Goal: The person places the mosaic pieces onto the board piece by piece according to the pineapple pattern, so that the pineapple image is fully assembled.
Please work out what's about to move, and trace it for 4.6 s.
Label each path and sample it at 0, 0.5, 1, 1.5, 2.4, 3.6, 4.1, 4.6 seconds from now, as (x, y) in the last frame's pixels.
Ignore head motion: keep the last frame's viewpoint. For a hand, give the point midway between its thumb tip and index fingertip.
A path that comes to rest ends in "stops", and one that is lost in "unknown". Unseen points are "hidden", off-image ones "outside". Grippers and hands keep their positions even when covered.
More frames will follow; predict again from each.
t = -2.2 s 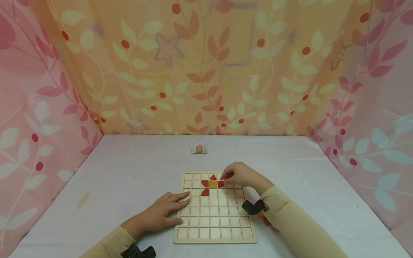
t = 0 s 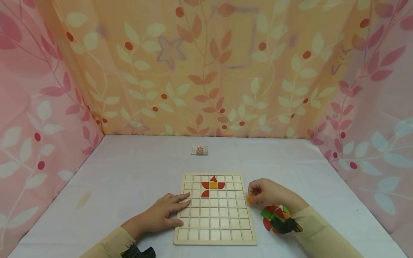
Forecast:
orange circle mosaic piece: (251, 199) (229, 187) (215, 191) (214, 193) stops
right hand: (250, 201) (228, 187) (215, 190) (214, 192) (227, 185) (269, 208) (271, 211) (268, 204)

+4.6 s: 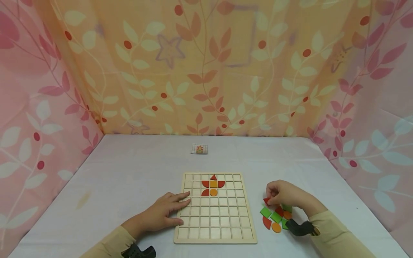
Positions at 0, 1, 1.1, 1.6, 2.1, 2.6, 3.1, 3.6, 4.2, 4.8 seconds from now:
red quarter-circle mosaic piece: (267, 201) (239, 187) (235, 188) (222, 191) stops
right hand: (268, 203) (239, 188) (235, 188) (223, 189) (221, 193) (223, 192) (233, 186) (253, 189) (270, 203) (276, 204)

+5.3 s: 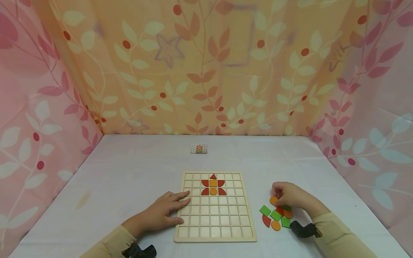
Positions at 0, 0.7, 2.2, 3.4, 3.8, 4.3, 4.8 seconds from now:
orange circle mosaic piece: (274, 201) (241, 190) (205, 200) stops
right hand: (274, 203) (241, 191) (204, 200) (252, 195) (265, 205) (266, 213) (265, 208)

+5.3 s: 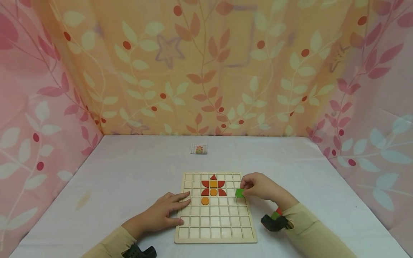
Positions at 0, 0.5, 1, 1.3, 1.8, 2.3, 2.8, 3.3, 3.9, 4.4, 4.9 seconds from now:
green square mosaic piece: (240, 193) (221, 194) (216, 200) stops
orange circle mosaic piece: (276, 227) (276, 227) (276, 227) (276, 227) (276, 227) (276, 227) (276, 227) (276, 227) (276, 227) (276, 226) (266, 209)
right hand: (242, 194) (221, 193) (215, 197) (215, 199) (216, 200) (216, 201) (225, 194) (255, 197) (274, 224) (275, 227) (265, 209)

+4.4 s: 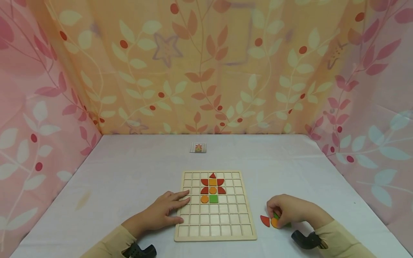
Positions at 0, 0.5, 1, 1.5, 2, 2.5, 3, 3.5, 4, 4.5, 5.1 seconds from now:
orange circle mosaic piece: (275, 223) (265, 206) (237, 192) (223, 197) stops
right hand: (275, 224) (264, 207) (237, 193) (223, 196) (222, 198) (223, 199) (220, 200) (226, 196) (249, 189) (268, 201) (274, 211)

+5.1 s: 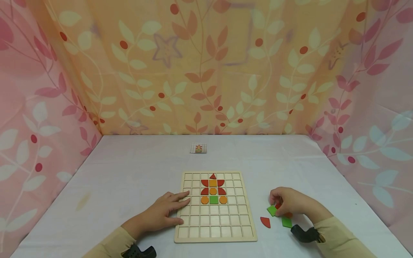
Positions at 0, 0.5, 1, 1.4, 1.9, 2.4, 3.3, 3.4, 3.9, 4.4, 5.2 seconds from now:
green square mosaic piece: (272, 210) (273, 210) (248, 198) (223, 199) (208, 207) (204, 209) stops
right hand: (274, 212) (274, 209) (249, 197) (224, 198) (208, 205) (205, 209) (210, 206) (214, 203) (244, 197) (271, 202) (289, 215)

